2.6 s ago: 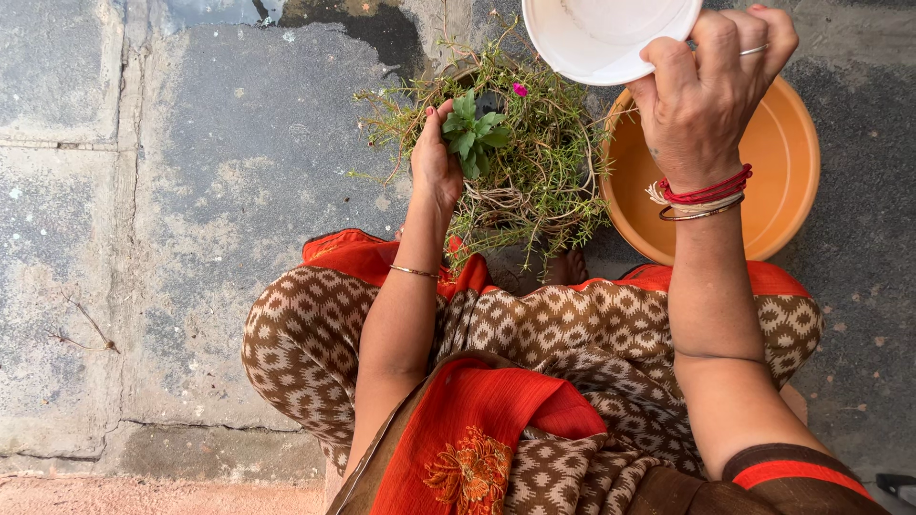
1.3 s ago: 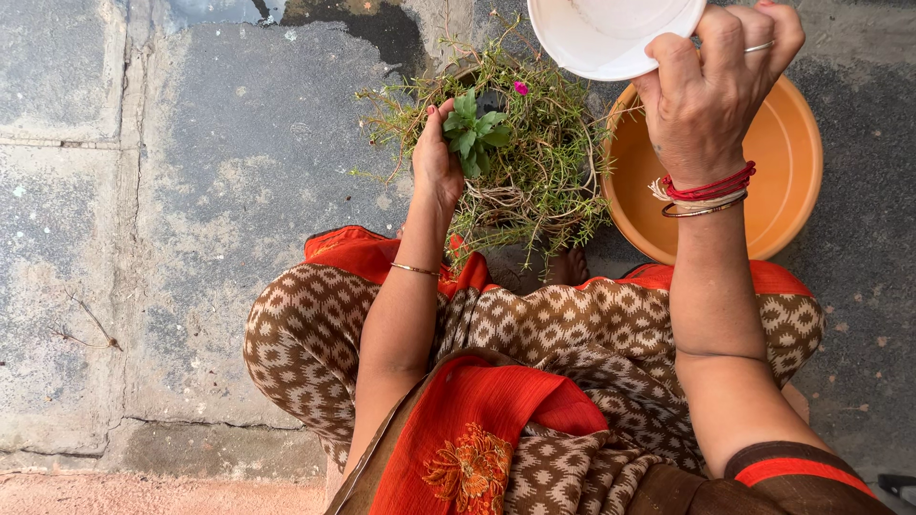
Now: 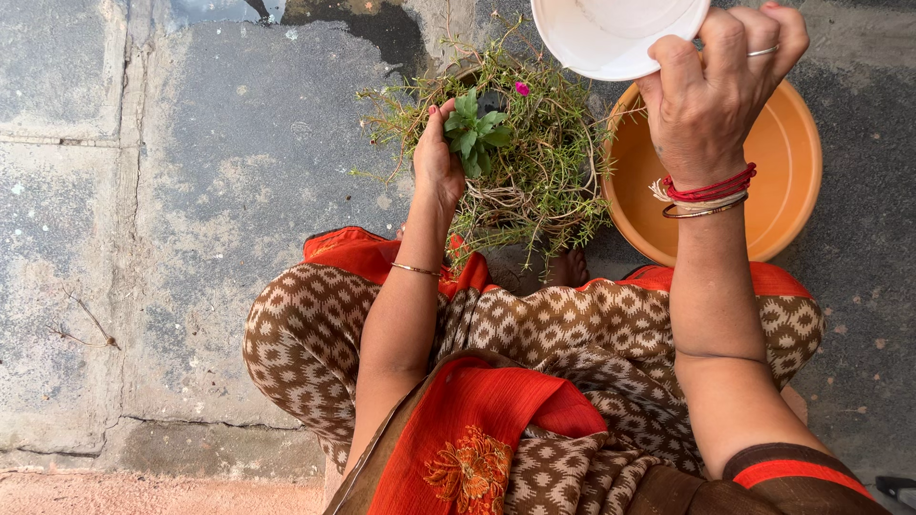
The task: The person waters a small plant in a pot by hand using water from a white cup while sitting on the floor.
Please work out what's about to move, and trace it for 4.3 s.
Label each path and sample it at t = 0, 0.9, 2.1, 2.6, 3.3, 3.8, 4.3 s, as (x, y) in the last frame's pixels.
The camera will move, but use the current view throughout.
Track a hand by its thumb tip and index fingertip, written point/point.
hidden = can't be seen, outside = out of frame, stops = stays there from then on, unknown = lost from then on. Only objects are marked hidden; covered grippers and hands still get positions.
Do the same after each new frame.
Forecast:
white plastic cup: (620, 21) (619, 20) (621, 19) (601, 20) (579, 20) (581, 23) (587, 18)
left hand: (431, 109)/(455, 99) (430, 109)/(454, 99) (430, 108)/(456, 98) (423, 71)/(445, 67) (446, 58)/(470, 60) (448, 56)/(472, 57) (439, 66)/(464, 68)
right hand: (646, 65)/(661, 59) (648, 63)/(661, 59) (656, 62)/(662, 60) (646, 69)/(650, 66) (629, 42)/(633, 50) (632, 46)/(634, 53) (631, 58)/(635, 56)

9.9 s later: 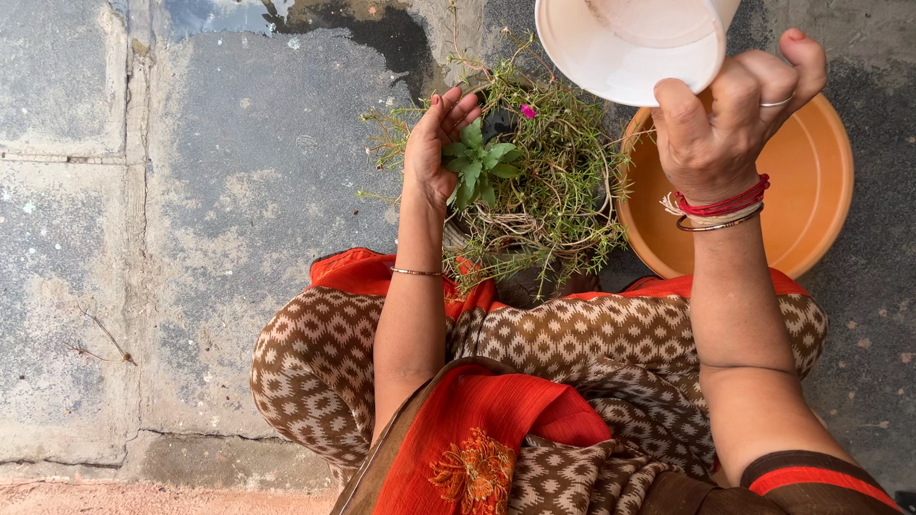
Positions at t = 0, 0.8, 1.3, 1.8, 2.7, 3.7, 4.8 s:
white plastic cup: (633, 33) (635, 35) (635, 33) (632, 32) (647, 28) (662, 29) (629, 130)
potted plant with pink flower: (530, 177) (530, 177) (530, 177) (530, 177) (530, 177) (530, 177) (501, 162)
left hand: (434, 97)/(459, 90) (436, 98)/(460, 91) (437, 98)/(461, 90) (441, 89)/(463, 76) (434, 92)/(446, 76) (440, 92)/(453, 77) (414, 181)/(399, 165)
right hand: (674, 86)/(664, 88) (671, 85)/(664, 85) (651, 85)/(658, 75) (608, 84)/(631, 78) (623, 77)/(651, 71) (653, 77)/(671, 72) (589, 159)/(603, 149)

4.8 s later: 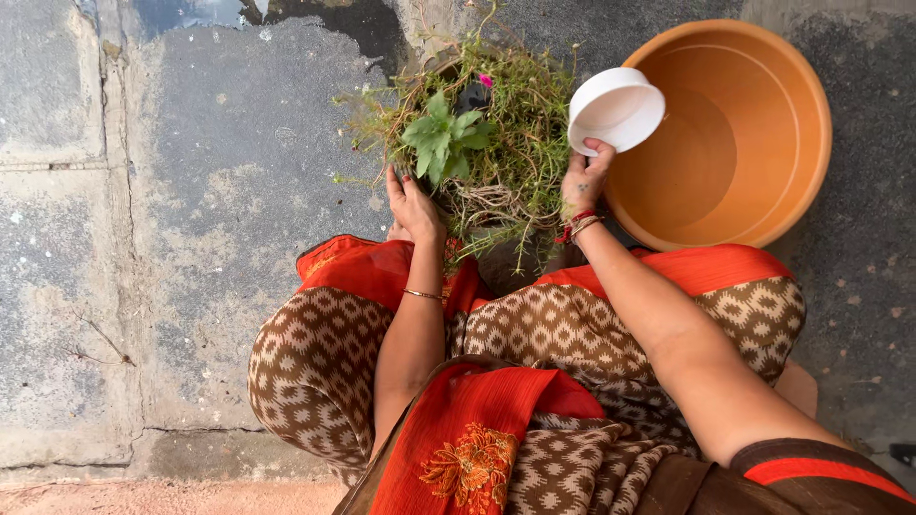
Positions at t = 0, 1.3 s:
white plastic cup: (617, 112) (688, 57)
potted plant with pink flower: (490, 149) (502, 131)
left hand: (406, 174)/(390, 159) (387, 147)/(360, 131)
right hand: (579, 143)/(592, 132) (641, 102)/(655, 102)

